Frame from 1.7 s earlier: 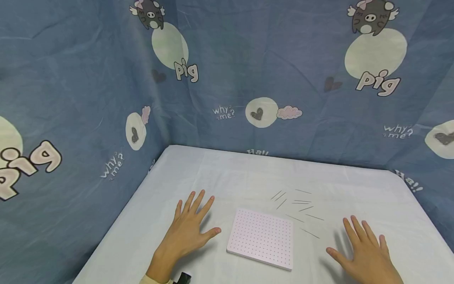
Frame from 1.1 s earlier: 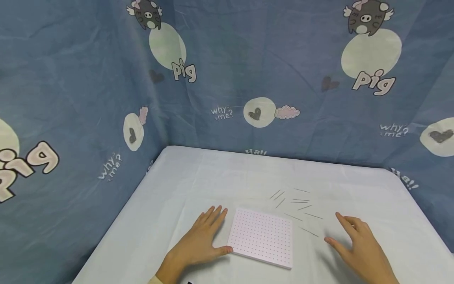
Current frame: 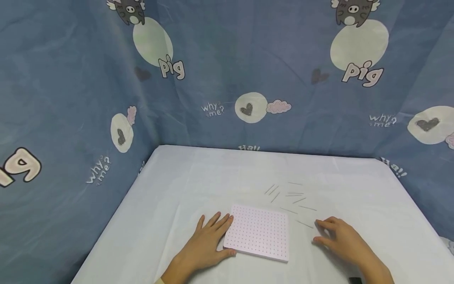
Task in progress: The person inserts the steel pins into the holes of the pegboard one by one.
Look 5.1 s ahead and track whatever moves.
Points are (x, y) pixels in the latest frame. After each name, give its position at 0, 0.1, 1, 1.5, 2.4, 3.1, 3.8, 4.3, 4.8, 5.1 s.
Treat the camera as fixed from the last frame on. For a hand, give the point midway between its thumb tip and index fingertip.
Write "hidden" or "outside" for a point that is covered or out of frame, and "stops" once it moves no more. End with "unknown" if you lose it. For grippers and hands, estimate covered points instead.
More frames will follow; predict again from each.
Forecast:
thin steel pin: (305, 224) (305, 224) (305, 224) (305, 224) (302, 225) (301, 214) (299, 216) (283, 216) (260, 216) (257, 215)
right hand: (305, 230) (305, 231) (304, 231) (303, 230) (302, 229) (299, 215) (294, 215) (277, 211) (255, 212) (251, 210)

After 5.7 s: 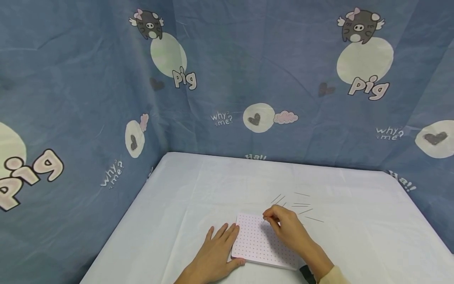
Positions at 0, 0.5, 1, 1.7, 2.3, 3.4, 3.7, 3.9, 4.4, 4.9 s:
right hand: (258, 218) (256, 220) (255, 221) (257, 220) (285, 217) (297, 218) (295, 221) stops

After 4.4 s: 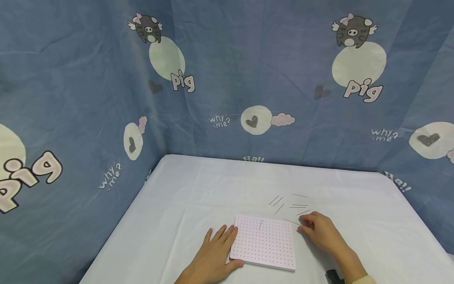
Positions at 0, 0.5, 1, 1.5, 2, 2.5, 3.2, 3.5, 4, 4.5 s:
thin steel pin: (292, 222) (292, 222) (293, 222) (293, 221) (293, 221) (295, 215) (297, 213) stops
right hand: (291, 223) (291, 224) (292, 224) (293, 224) (294, 222) (296, 216) (295, 207) (297, 205) (298, 203) (294, 204)

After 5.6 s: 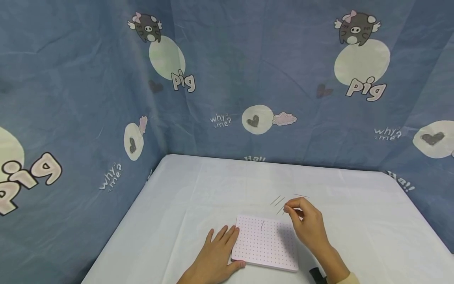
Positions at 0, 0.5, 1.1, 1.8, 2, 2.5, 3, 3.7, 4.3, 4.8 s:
thin steel pin: (284, 213) (275, 215) (266, 218) (263, 223) (263, 224) (262, 226) stops
right hand: (279, 207) (270, 210) (260, 213) (256, 217) (256, 218) (255, 218) (256, 223) stops

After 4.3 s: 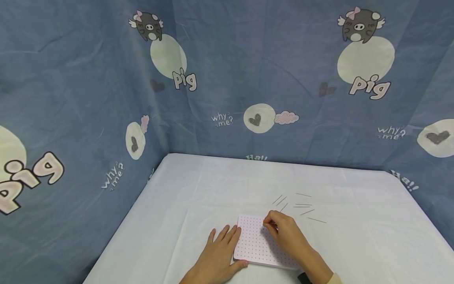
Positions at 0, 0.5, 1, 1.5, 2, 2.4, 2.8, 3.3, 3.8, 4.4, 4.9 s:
right hand: (258, 225) (258, 224) (262, 222) (286, 207) (308, 204) (312, 208) (314, 214) (312, 218) stops

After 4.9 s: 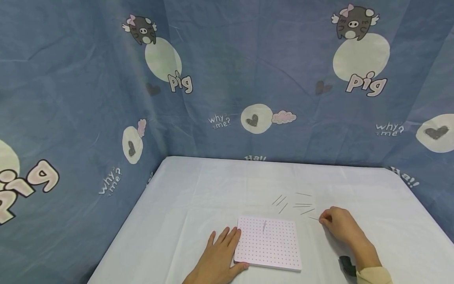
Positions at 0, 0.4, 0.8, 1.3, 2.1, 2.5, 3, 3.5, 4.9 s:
thin steel pin: (315, 219) (315, 218) (312, 212) (312, 208) (309, 212) (310, 211) (301, 212) (293, 216) (263, 232)
right hand: (313, 220) (313, 220) (310, 215) (309, 209) (307, 206) (304, 203) (294, 206) (285, 210) (258, 227)

